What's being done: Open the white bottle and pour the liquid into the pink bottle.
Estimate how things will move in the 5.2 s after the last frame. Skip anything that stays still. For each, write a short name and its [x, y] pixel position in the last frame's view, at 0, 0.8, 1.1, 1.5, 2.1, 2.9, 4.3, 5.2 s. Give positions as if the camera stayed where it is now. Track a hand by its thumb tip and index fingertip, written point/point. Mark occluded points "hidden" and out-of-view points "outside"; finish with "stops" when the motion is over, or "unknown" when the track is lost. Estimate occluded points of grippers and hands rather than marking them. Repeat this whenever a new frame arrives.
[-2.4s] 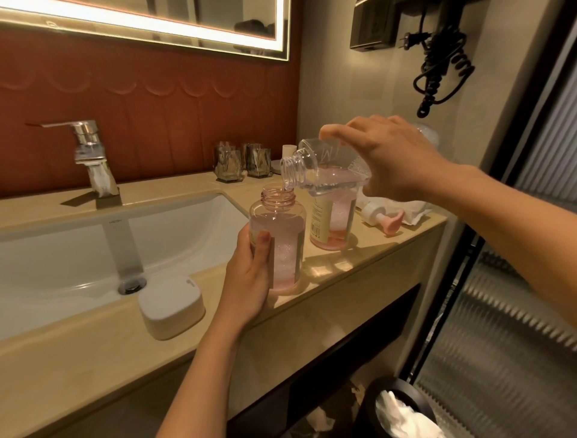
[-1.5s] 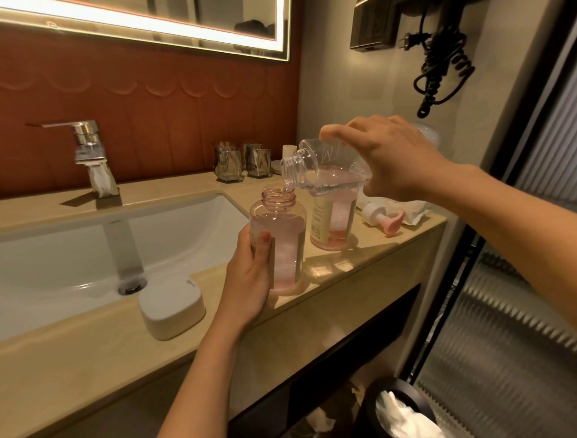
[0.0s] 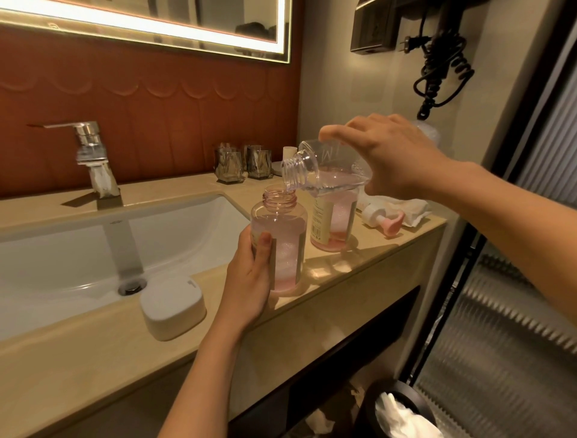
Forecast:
tall translucent white bottle: [353, 161] [353, 160] [353, 160] [354, 158] [353, 156] [351, 153] [344, 143] [322, 132]
left hand: [263, 226]/[277, 219] [265, 228]/[276, 219] [266, 227]/[276, 218] [264, 225]/[276, 216] [266, 230]/[276, 216] [266, 230]/[275, 216] [264, 224]/[273, 216] [301, 256]/[271, 214]
right hand: [362, 179]/[318, 124] [361, 175]/[317, 123] [362, 175]/[317, 122] [362, 169]/[317, 120] [360, 167]/[315, 120] [365, 155]/[311, 120] [355, 143]/[299, 115] [332, 123]/[277, 117]

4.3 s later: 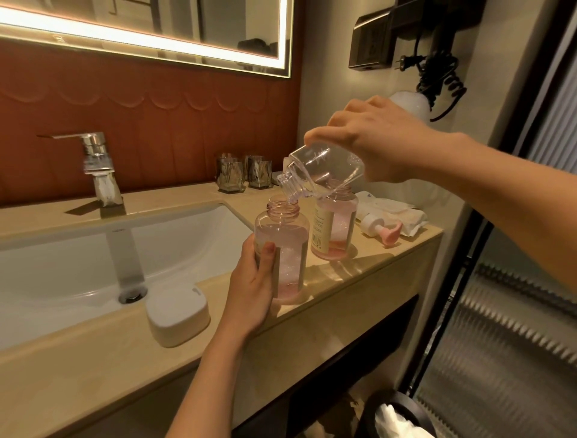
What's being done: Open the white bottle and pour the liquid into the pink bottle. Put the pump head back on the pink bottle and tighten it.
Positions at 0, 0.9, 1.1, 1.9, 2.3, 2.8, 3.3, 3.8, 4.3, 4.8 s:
tall translucent white bottle: [344, 156] [323, 145] [314, 143] [302, 124] [325, 150] [335, 184] [171, 256] [57, 259] [123, 249] [204, 243]
white square cap: [178, 314] [178, 314] [178, 314] [178, 314] [178, 314] [178, 314] [175, 314] [173, 314] [190, 197] [194, 114]
pink bottle: [283, 253] [282, 251] [283, 251] [283, 240] [281, 234] [278, 239] stops
left hand: [268, 233]/[276, 226] [304, 264]/[274, 224] [304, 263]/[275, 225] [302, 254]/[276, 225] [307, 242]/[250, 211] [294, 266]/[252, 217] [214, 321]/[152, 220] [98, 305]/[27, 218] [163, 287]/[96, 221] [239, 273]/[184, 217]
right hand: [355, 156]/[302, 129] [333, 137]/[280, 131] [321, 128]/[275, 129] [313, 107]/[271, 114] [331, 147]/[286, 126] [306, 215]/[316, 143] [133, 275]/[168, 195] [143, 295]/[138, 254] [176, 170]/[173, 176] [164, 84]/[159, 76]

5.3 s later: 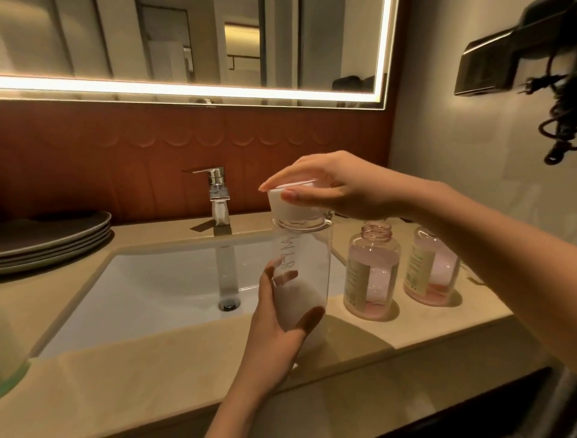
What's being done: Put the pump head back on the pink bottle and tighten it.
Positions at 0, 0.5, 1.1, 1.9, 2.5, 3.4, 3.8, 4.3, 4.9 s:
tall translucent white bottle: [301, 275] [300, 276] [301, 276] [303, 277] [342, 226] [398, 218] [404, 220] stops
white square cap: [298, 203] [294, 208] [302, 206] [323, 181] [337, 165] [402, 175] [408, 175] stops
left hand: [332, 313]/[286, 252] [328, 310]/[281, 252] [329, 312]/[283, 252] [339, 307]/[275, 250] [362, 265]/[277, 218] [408, 294]/[342, 239] [406, 297]/[352, 244] [408, 300]/[354, 243] [410, 303]/[356, 244]
right hand: [277, 190]/[256, 183] [281, 189]/[259, 186] [292, 155]/[285, 165] [250, 184]/[288, 197] [319, 180]/[321, 139] [384, 182]/[398, 162] [403, 153]/[421, 141] [479, 247]/[490, 243] [488, 278]/[518, 265]

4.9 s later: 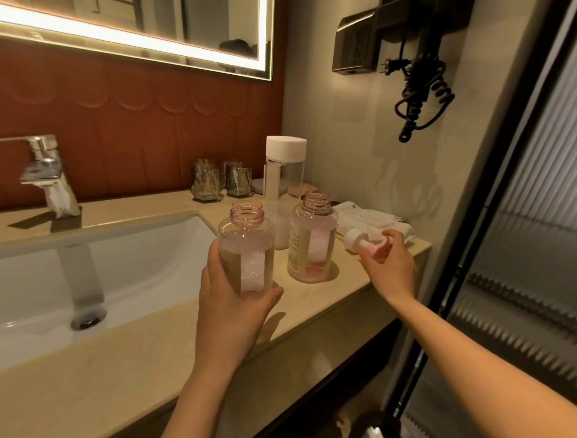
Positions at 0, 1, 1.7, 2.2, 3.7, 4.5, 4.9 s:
pink bottle: [247, 256] [248, 256] [249, 256] [249, 260] [255, 265] stops
pink and white pump head: [365, 244] [327, 46] [234, 135] [233, 195] [236, 203] [239, 203] [241, 199]
left hand: [287, 287]/[228, 229] [281, 283]/[221, 228] [272, 285]/[214, 230] [279, 283]/[218, 230] [280, 282]/[234, 244] [281, 282]/[240, 250] [281, 283]/[239, 250]
right hand: [359, 248]/[381, 233] outside [222, 101]/[228, 92] [219, 166]/[223, 158] [234, 211]/[244, 183] [237, 209]/[230, 194] [220, 220]/[231, 185]

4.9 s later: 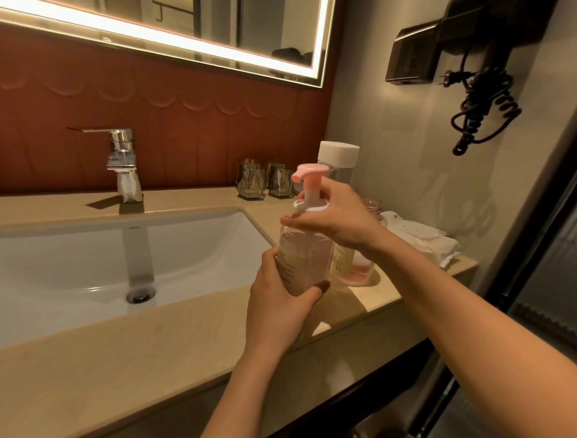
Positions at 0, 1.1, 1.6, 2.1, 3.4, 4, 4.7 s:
pink bottle: [305, 262] [307, 281] [310, 277] [294, 261] [288, 261] [295, 264] [315, 273]
pink and white pump head: [310, 197] [318, 206] [319, 206] [307, 197] [300, 200] [302, 202] [323, 208]
left hand: [329, 281]/[291, 245] [313, 303]/[309, 252] [319, 298]/[307, 248] [329, 276]/[285, 248] [314, 280]/[271, 254] [321, 295]/[283, 248] [343, 306]/[302, 263]
right hand: [279, 216]/[290, 184] [304, 253]/[290, 224] [290, 239]/[287, 219] [266, 204]/[286, 208] [277, 209]/[292, 191] [275, 221]/[269, 202] [288, 217]/[292, 205]

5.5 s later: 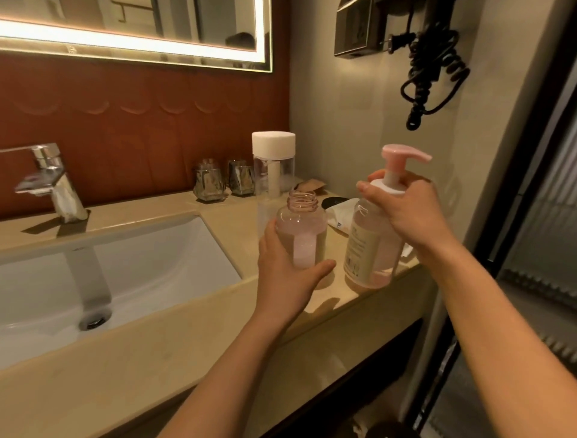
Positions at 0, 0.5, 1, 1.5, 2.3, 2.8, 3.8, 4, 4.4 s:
pink bottle: [374, 242] [352, 234] [327, 246] stops
pink bottle: [301, 237] [292, 243] [256, 259] [246, 266] [238, 269] [237, 269] stops
pink and white pump head: [392, 176] [366, 177] [357, 180] stops
pink and white pump head: hidden hidden [299, 244] [302, 232] [273, 152] [197, 66] [211, 209] stops
left hand: [336, 261]/[280, 210] [317, 265]/[278, 220] [282, 288]/[245, 238] [275, 294]/[228, 238] [264, 295]/[214, 240] stops
right hand: [358, 180]/[366, 179] [337, 180]/[356, 175] [356, 220]/[385, 212] [294, 261]/[287, 244] [268, 121]/[274, 97] outside [206, 169]/[206, 159] [207, 180]/[209, 156] [200, 205]/[205, 189]

